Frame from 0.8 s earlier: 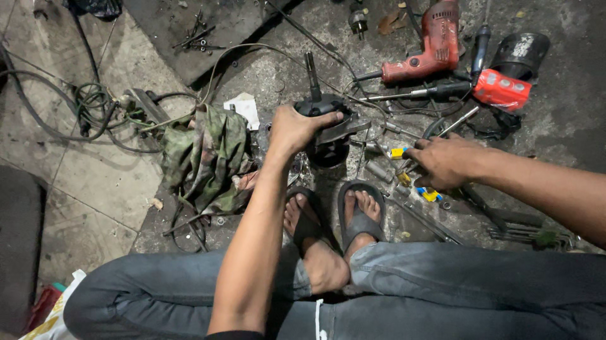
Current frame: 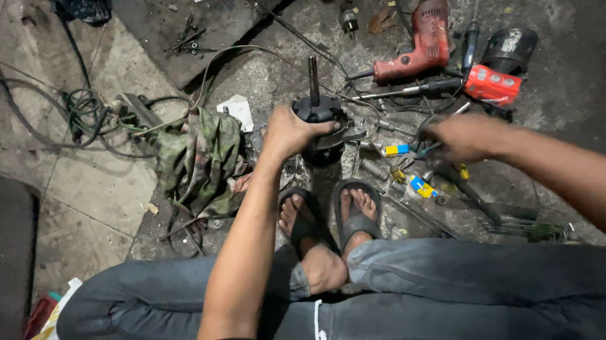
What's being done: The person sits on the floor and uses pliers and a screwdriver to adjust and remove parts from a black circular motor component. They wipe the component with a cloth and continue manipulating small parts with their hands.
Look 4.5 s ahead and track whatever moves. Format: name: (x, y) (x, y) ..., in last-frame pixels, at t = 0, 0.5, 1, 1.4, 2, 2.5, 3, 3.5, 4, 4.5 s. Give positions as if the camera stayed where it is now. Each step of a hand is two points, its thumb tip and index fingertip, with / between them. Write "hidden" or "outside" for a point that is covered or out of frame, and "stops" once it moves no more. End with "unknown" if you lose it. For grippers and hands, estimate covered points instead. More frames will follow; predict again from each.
black circular motor component with shaft: (319, 118) (330, 119) (332, 117) (333, 116) (334, 118) (334, 118) (335, 118) (335, 118) (335, 120) (325, 146)
green-handled pliers: (428, 149) (419, 155) (433, 108) (347, 61) (336, 78) (334, 81) (334, 82) (335, 80) (362, 48) (456, 77)
left hand: (334, 128)/(316, 112) (339, 136)/(306, 107) (341, 133)/(313, 105) (341, 134)/(312, 108) (342, 132)/(314, 113) (343, 132)/(311, 110) (344, 133)/(309, 105) (343, 133)/(314, 110) (344, 139)/(307, 102) (331, 177)/(301, 125)
right hand: (432, 161)/(427, 141) (435, 152)/(417, 133) (458, 109)/(455, 83) (377, 64)/(353, 24) (364, 55)/(331, 43) (360, 58)/(326, 52) (358, 64)/(329, 55) (355, 61)/(336, 53) (390, 31)/(355, 13) (493, 60)/(472, 42)

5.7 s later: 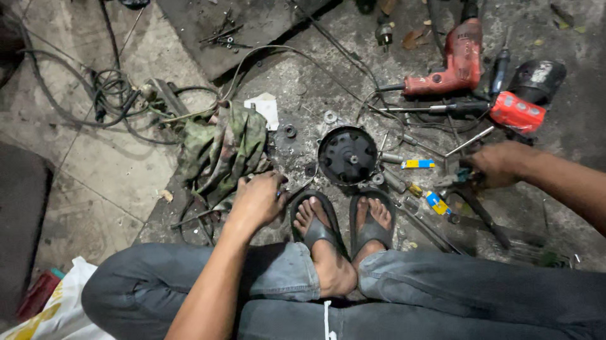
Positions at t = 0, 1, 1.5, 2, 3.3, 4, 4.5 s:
screwdriver with red and blue handle end: (277, 202) (277, 202) (277, 202) (277, 202) (302, 181) (307, 183) (311, 184)
left hand: (283, 198)/(278, 178) (258, 181)/(243, 179) (272, 185)/(251, 165) (279, 193)/(265, 170) (307, 196)/(298, 171) (310, 197)/(306, 172) (319, 192)/(309, 186)
right hand: (478, 187)/(466, 169) (482, 185)/(471, 167) (489, 181)/(473, 166) (478, 182)/(468, 167) (388, 174)/(390, 170) (393, 146)/(375, 120) (464, 120)/(458, 106)

